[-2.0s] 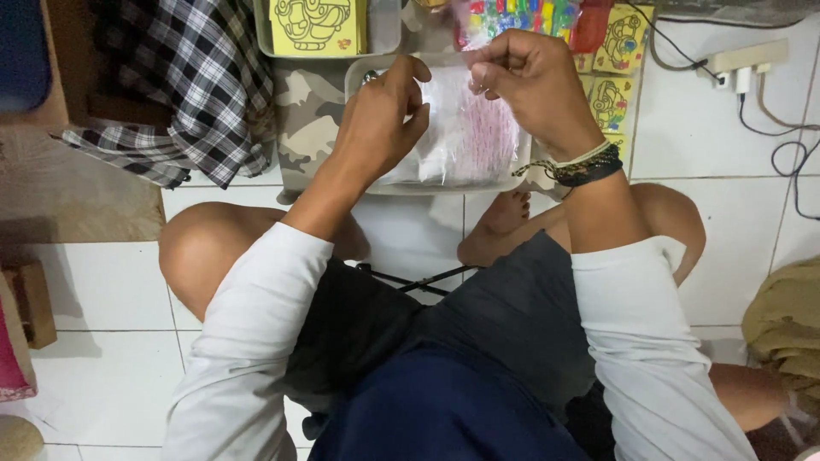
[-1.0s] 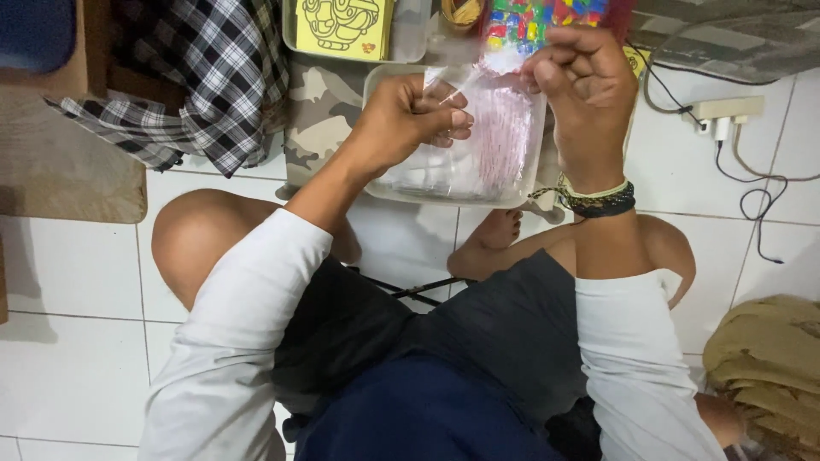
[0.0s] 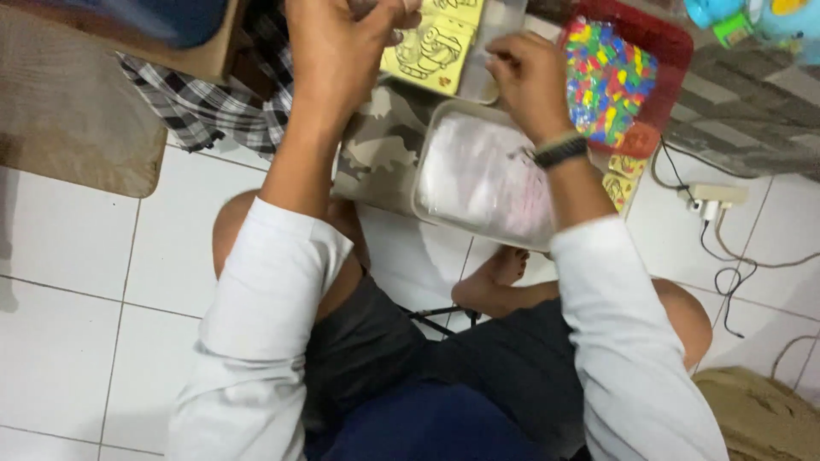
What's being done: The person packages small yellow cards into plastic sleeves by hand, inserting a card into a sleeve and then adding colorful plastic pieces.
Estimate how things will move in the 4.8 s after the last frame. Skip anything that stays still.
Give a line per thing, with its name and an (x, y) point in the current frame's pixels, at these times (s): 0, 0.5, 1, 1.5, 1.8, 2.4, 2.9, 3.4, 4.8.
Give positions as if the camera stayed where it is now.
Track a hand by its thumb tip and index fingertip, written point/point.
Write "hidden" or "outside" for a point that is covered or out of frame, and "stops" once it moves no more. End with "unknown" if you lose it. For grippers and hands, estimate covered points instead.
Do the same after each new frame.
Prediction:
clear plastic sleeve: (404, 26) outside outside (534, 122) (563, 159) (554, 151) (561, 152) (538, 170) (540, 106)
yellow flower card: (455, 6) outside (529, 27) (769, 119) outside (786, 118) (699, 143) (618, 190) (599, 119)
left hand: (399, 5)/outside outside outside (542, 115)/(552, 100) (571, 169)/(579, 149) (570, 150)/(582, 137) (561, 155)/(556, 155) (561, 145)/(564, 137) (512, 127)/(525, 104)
right hand: (493, 66)/(489, 50) (452, 22)/(459, 9) (525, 12)/outside (734, 129)/(755, 126) (755, 121)/(766, 124) (707, 116)/(747, 89) (651, 126)/(667, 112) (570, 170)/(575, 148) (627, 101)/(613, 97)

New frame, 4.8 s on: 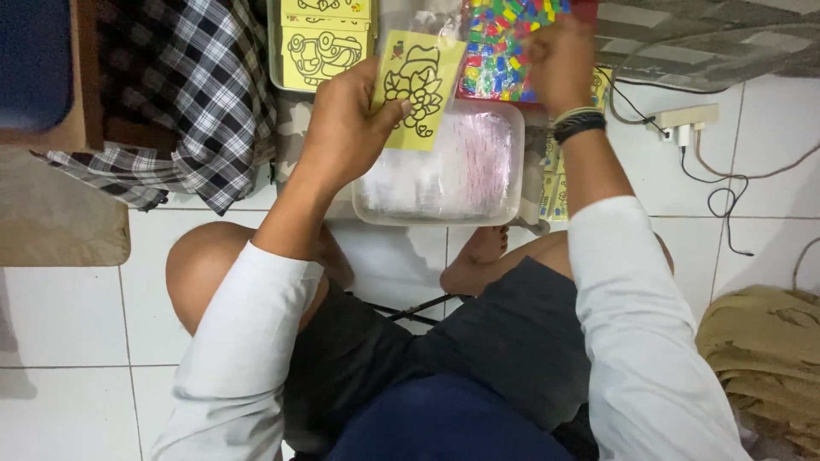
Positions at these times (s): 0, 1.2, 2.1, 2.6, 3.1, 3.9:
clear plastic sleeve: (418, 82) (473, 94) (341, 37) (387, 20) (431, 47) (431, 42)
yellow flower card: (415, 90) (470, 102) (341, 37) (387, 21) (429, 58) (430, 53)
packet of colorful pieces: hidden (485, 102) (340, 18) (393, 27) (441, 63) (433, 57)
left hand: (398, 110)/(402, 84) (452, 122)/(458, 101) (329, 37)/(314, 49) (372, 50)/(362, 35) (414, 69)/(402, 71) (418, 79)/(416, 64)
right hand: (542, 49)/(527, 47) (523, 60)/(530, 28) (470, 20)/(475, 26) outside outside outside

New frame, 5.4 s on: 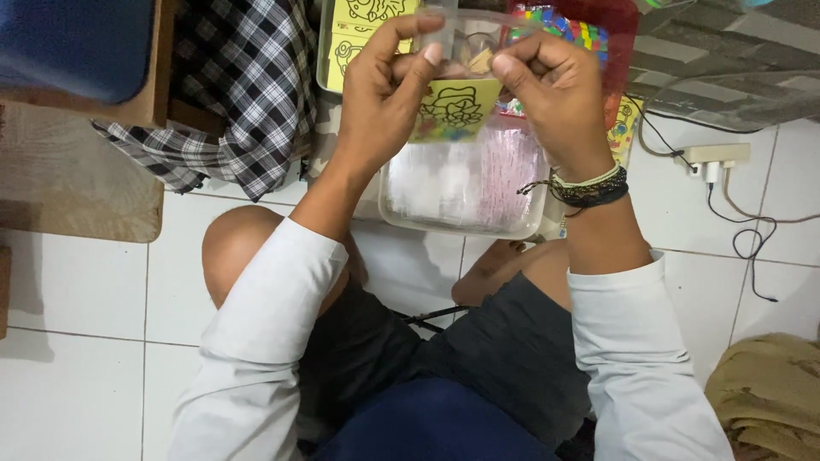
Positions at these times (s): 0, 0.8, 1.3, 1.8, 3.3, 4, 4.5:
clear plastic sleeve: (455, 90) (449, 87) (445, 88) (448, 94) (620, 170) (601, 137) (603, 141)
yellow flower card: (452, 109) (449, 87) (445, 88) (448, 94) (620, 170) (602, 136) (604, 140)
packet of colorful pieces: (451, 131) (440, 118) (437, 114) (445, 119) (608, 189) (598, 152) hidden
left hand: (435, 57)/(437, 26) (433, 70)/(449, 39) (438, 71)/(438, 50) (431, 77)/(420, 76) (394, 99)/(397, 80) (361, 111)/(362, 100) (351, 119)/(354, 99)
right hand: (500, 66)/(500, 66) (494, 71)/(507, 26) (495, 70)/(498, 49) (492, 67)/(502, 68) (645, 175)/(652, 174) (621, 136)/(620, 129) (593, 142)/(625, 131)

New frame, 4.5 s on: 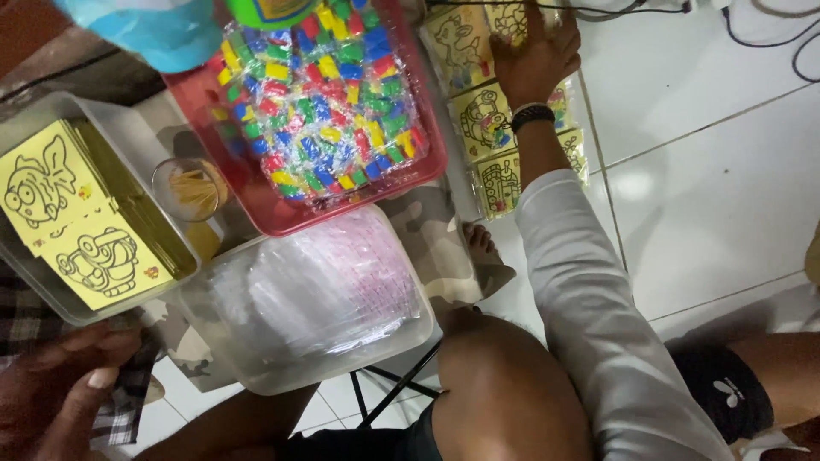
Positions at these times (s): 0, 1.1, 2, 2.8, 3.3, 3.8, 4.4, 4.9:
clear plastic sleeve: hidden (284, 261) (192, 408) (206, 382) (208, 374) (196, 389) (153, 362) outside
yellow fish card: (46, 186) hidden hidden hidden hidden hidden hidden (30, 191)
left hand: (102, 377)/(96, 340) (297, 273)/(287, 246) (269, 366)/(194, 327) (222, 383)/(212, 391) (220, 402)/(214, 374) (217, 386)/(227, 375) (141, 368)/(141, 367) outside
right hand: (498, 35)/outside (374, 256)/(402, 267) (220, 403)/(216, 403) (238, 369)/(152, 347) (235, 363)/(235, 367) (214, 406)/(162, 402) (213, 336)/(193, 318) (122, 170)/(74, 159)

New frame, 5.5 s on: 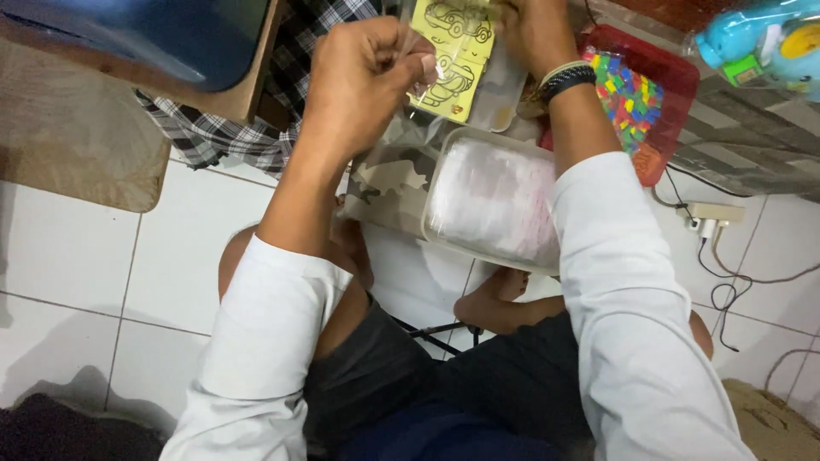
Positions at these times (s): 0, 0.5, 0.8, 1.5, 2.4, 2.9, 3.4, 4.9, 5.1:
clear plastic sleeve: (423, 74) (511, 106) (588, 180) (593, 193) (598, 200) (581, 196) (561, 168) (578, 157) (572, 164)
yellow fish card: (502, 10) (630, 101) (773, 135) (682, 149) (594, 202) (576, 200) (556, 173) (573, 162) (568, 169)
packet of colorful pieces: hidden hidden hidden hidden hidden hidden hidden (727, 135) (711, 168)
left hand: (426, 61)/(430, 58) (516, 93)/(516, 90) (589, 176)/(589, 176) (603, 195)/(614, 185) (602, 192)/(600, 188) (574, 200)/(590, 182) (547, 173)/(558, 153) (568, 163)/(570, 147) (561, 169)/(571, 151)
right hand: (501, 10)/outside (681, 108)/(706, 91) (794, 167)/(814, 169) (728, 167)/(767, 145) (634, 207)/(647, 193) (618, 187)/(625, 170) (631, 145)/(635, 128) (743, 118)/(749, 115) (737, 162)/(748, 161)

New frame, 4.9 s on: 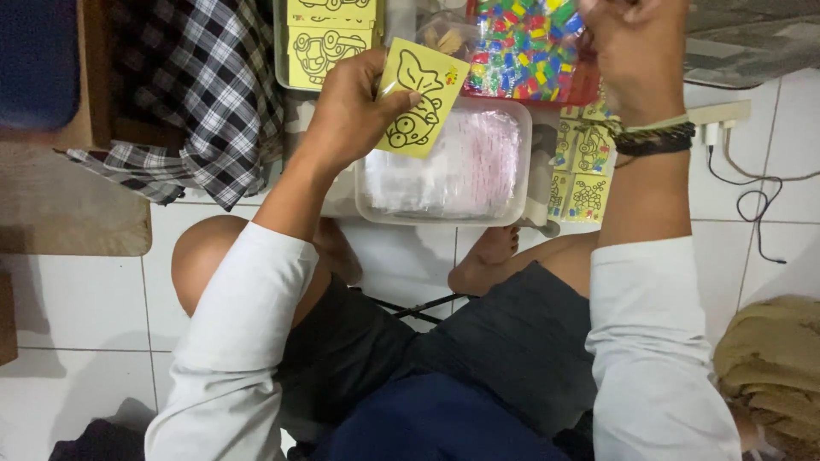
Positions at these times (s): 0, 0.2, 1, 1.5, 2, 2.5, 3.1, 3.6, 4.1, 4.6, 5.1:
clear plastic sleeve: (422, 92) (423, 101) (435, 107) (446, 108) (421, 65) (340, 43) (335, 43) (347, 36) (391, 50) (412, 63) (411, 72)
yellow fish card: (419, 99) (420, 108) (432, 115) (444, 115) (421, 66) (340, 43) (335, 43) (347, 37) (392, 53) (413, 67) (411, 76)
packet of colorful pieces: (577, 22) (529, 60) (533, 22) (484, 83) (435, 70) (362, 51) (350, 50) (361, 56) (395, 70) (421, 86) (428, 97)
wooden toothpick: hidden hidden hidden hidden hidden hidden hidden outside outside (429, 20) (416, 60)
left hand: (413, 101)/(410, 85) (413, 109)/(415, 88) (420, 118)/(419, 106) (432, 123)/(431, 109) (408, 77)/(409, 38) (338, 38)/(329, 27) (326, 37)/(319, 25) (338, 41)/(329, 11) (380, 63)/(375, 38) (403, 79)/(402, 55) (411, 85)/(414, 60)
right hand: outside (551, 44)/(556, 40) (545, 26)/(555, 11) (495, 74)/(496, 63) outside (456, 34)/(451, 22) (459, 24)/(460, 21) (466, 1)/outside outside outside (430, 27)/(430, 17)

